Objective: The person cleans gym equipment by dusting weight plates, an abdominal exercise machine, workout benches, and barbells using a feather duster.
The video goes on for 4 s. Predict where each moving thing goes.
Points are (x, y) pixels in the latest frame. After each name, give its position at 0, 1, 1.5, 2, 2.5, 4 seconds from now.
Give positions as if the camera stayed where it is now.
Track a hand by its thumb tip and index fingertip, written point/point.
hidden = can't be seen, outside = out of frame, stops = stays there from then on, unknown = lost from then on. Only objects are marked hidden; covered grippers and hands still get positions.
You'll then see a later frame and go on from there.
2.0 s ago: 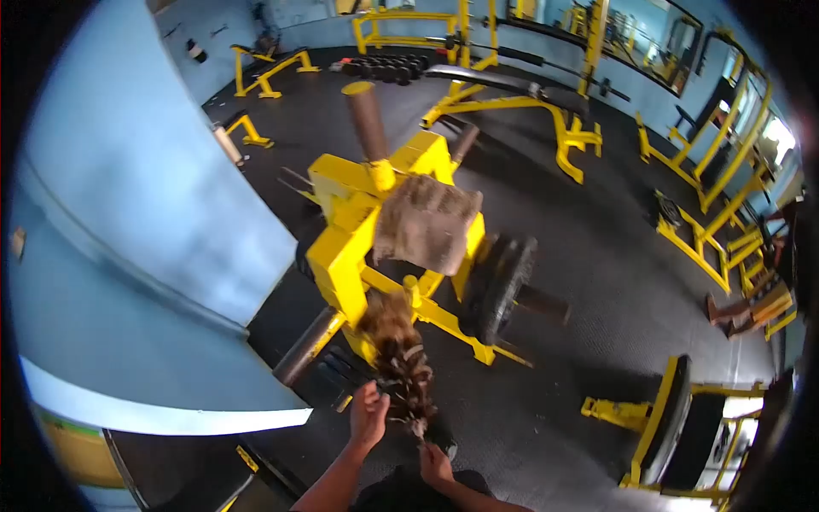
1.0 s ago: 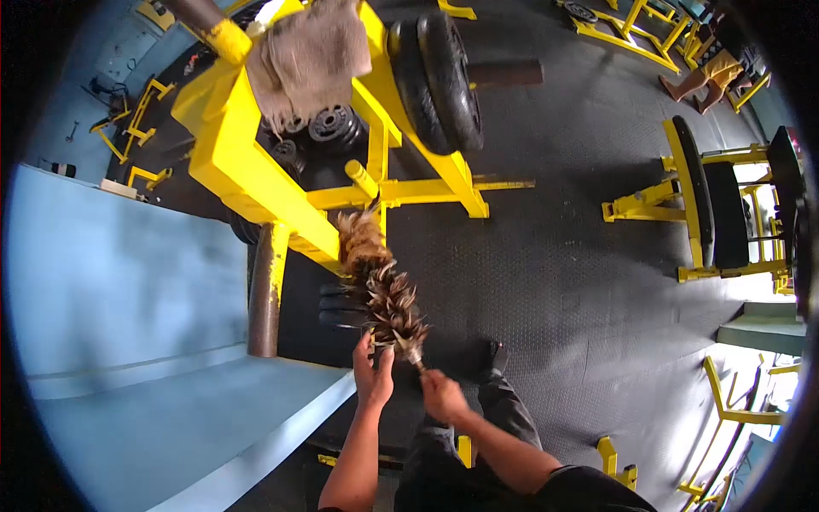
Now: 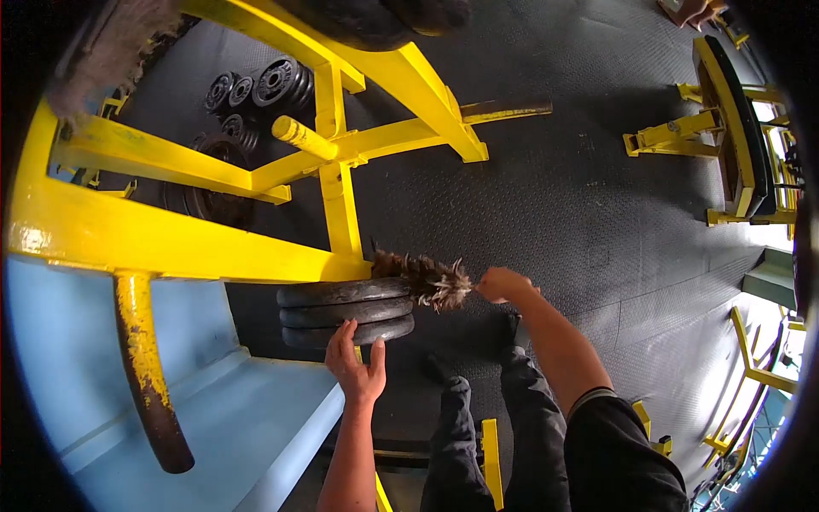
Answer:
brown feather duster: (422, 278) (411, 332) (409, 356) (405, 358) (395, 354) (428, 355)
left hand: (380, 343)/(356, 323) (392, 401)/(362, 392) (394, 422)/(380, 414) (414, 432)/(403, 422) (396, 431)/(385, 420) (386, 446)/(375, 436)
right hand: (489, 290)/(493, 290) (438, 375)/(440, 369) (488, 373)/(496, 365) (460, 359)/(461, 348) (534, 411)/(530, 397) (503, 441)/(507, 428)

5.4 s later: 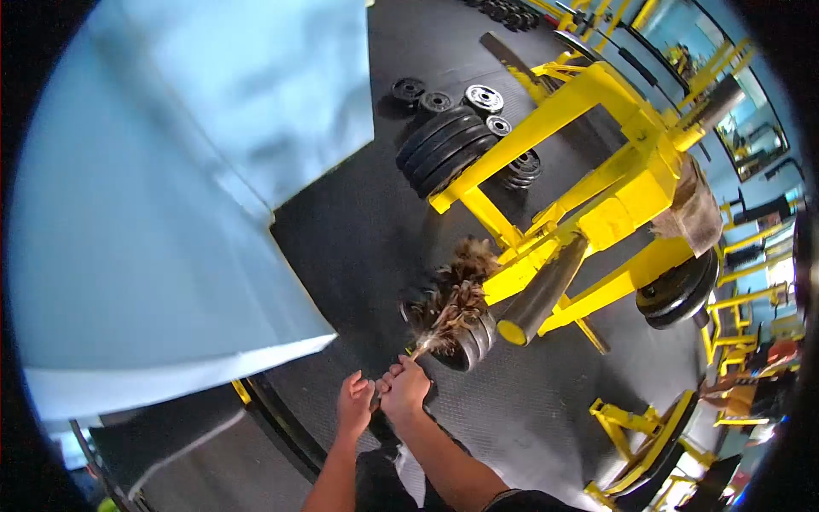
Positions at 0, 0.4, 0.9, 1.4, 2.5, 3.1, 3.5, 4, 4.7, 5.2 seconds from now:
brown feather duster: (453, 307) (476, 273) (609, 179) (617, 156) (430, 237) (595, 437) (684, 411) (712, 316) (686, 159) (637, 90)
left hand: (371, 386)/(361, 374) (323, 332)/(344, 326) (274, 295)/(314, 292) (320, 289)/(359, 287) (353, 318)/(365, 320) (570, 426)/(553, 424) (667, 415)/(652, 414) (712, 307)/(700, 314) (690, 176)/(682, 182) (641, 84)/(632, 94)
right hand: (408, 357)/(405, 363) (411, 312)/(396, 320) (476, 261)/(442, 278) (512, 256)/(488, 279) (419, 315)/(416, 327) (581, 497)/(569, 500) (657, 466)/(650, 468) (713, 371)/(708, 373) (714, 193)/(711, 196) (671, 112)/(667, 115)

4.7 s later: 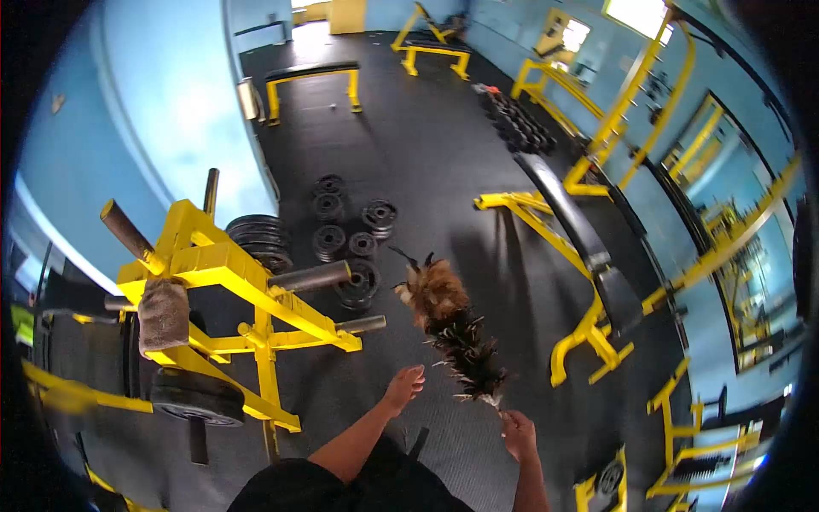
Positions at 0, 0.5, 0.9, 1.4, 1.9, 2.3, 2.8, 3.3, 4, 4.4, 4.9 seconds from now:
brown feather duster: (461, 343) (468, 229) (459, 165) (417, 126) (358, 101) (310, 118) (245, 135) (193, 210) (207, 225) (204, 238) (210, 263)
left hand: (419, 367)/(422, 371) (451, 219)/(446, 233) (436, 170)/(440, 180) (402, 125)/(401, 137) (363, 111)/(362, 120) (338, 125)/(337, 138) (301, 131)/(302, 149) (257, 174)/(262, 192) (239, 200)/(243, 217) (237, 202)/(240, 220) (239, 214)/(239, 230)
right hand: (503, 417)/(501, 418) (522, 269)/(520, 272) (512, 183)/(512, 188) (462, 125)/(465, 131) (394, 89)/(394, 91) (342, 98)/(336, 101) (272, 116)/(270, 120) (212, 175)/(211, 181) (216, 195)/(217, 199) (207, 213)/(208, 218) (202, 258)/(203, 261)

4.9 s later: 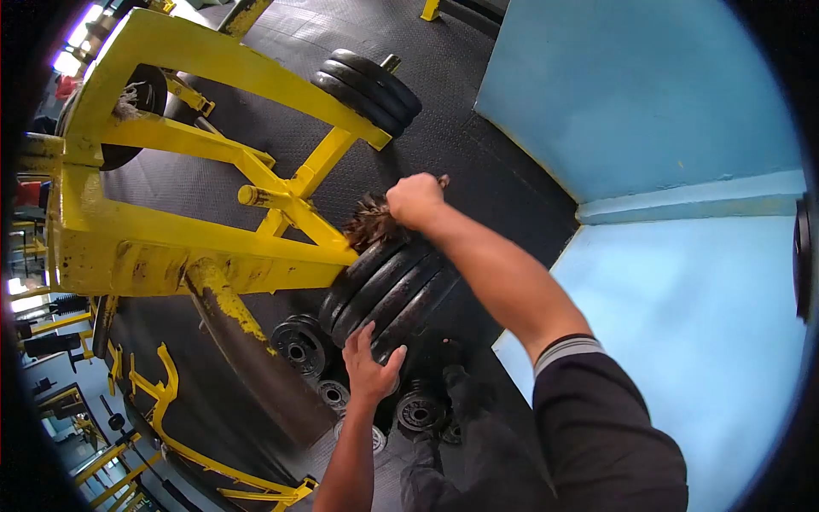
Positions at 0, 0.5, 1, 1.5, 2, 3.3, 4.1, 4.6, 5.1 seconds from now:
brown feather duster: (374, 220) (337, 203) (376, 215) (470, 256) (449, 324) (446, 360) (393, 393) (437, 340) (405, 398)
left hand: (401, 354)/(372, 327) (402, 355)/(372, 325) (410, 356)/(376, 319) (410, 361)/(378, 318) (410, 362)/(383, 317) (358, 450)/(331, 430) (366, 442)/(351, 424) (380, 433)/(366, 415) (389, 458)/(393, 448)
right hand: (403, 208)/(405, 207) (402, 216)/(404, 219) (440, 242)/(438, 243) (498, 325)/(496, 320) (482, 347)/(477, 341) (434, 442)/(436, 433) (357, 442)/(356, 440) (403, 411)/(400, 407) (408, 428)/(408, 430)

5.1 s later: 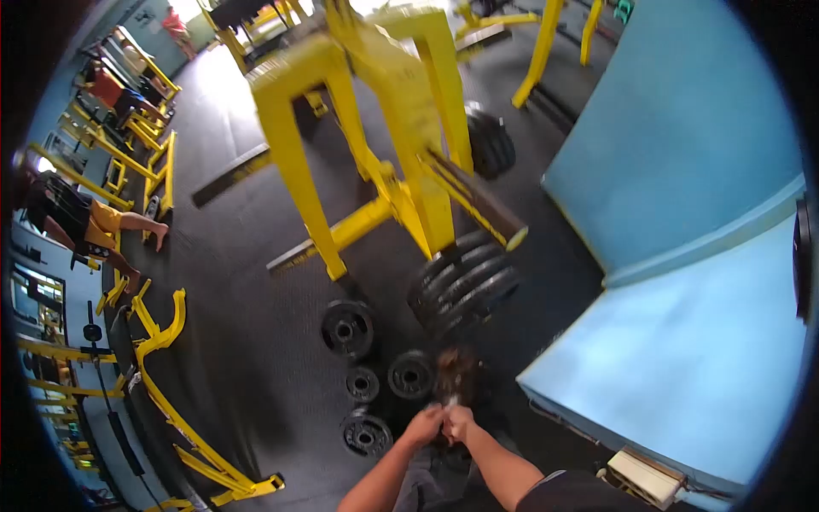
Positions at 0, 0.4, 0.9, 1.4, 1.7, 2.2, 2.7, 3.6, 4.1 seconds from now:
brown feather duster: (454, 378) (369, 416) (398, 429) outside outside outside outside hidden hidden
left hand: (445, 410)/(444, 409) (370, 432)/(376, 431) (339, 443)/(348, 433) (434, 438)/(432, 426) outside outside outside unknown
right hand: (449, 409)/(447, 411) (429, 467)/(436, 471) (462, 495)/(477, 486) outside outside outside outside unknown

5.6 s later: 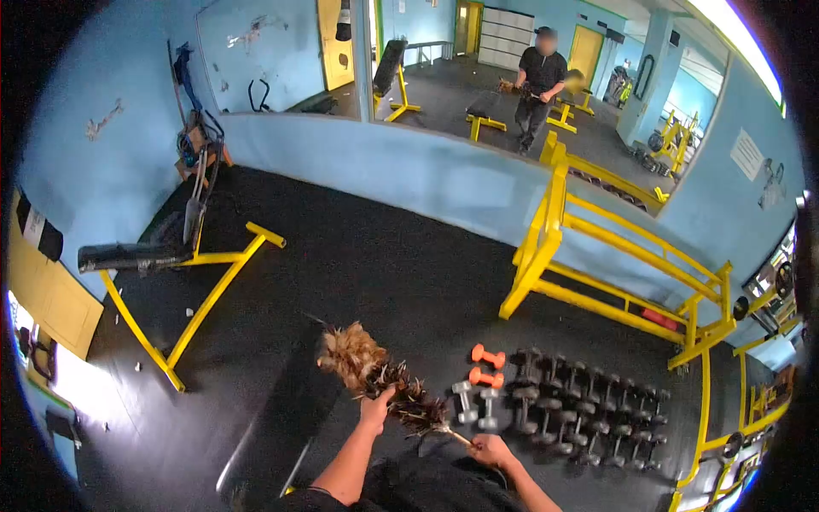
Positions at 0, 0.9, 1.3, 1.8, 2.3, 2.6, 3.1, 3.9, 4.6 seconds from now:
brown feather duster: (394, 388) (383, 188) (348, 143) (306, 141) (272, 145) (241, 141) (221, 137) (222, 161) (211, 202)
left hand: (391, 385)/(364, 396) (375, 188)/(371, 196) (336, 167)/(334, 176) (291, 155)/(290, 163) (261, 148)/(261, 155) (242, 150)/(243, 156) (214, 147)/(214, 153) (205, 173)/(205, 179) (190, 216)/(184, 225)
right hand: (467, 449)/(473, 446) (423, 206)/(431, 213) (381, 154)/(386, 159) (328, 143)/(330, 148) (294, 145)/(298, 147) (264, 135)/(266, 137) (236, 138)/(237, 138) (226, 164)/(227, 164) (216, 195)/(217, 196)

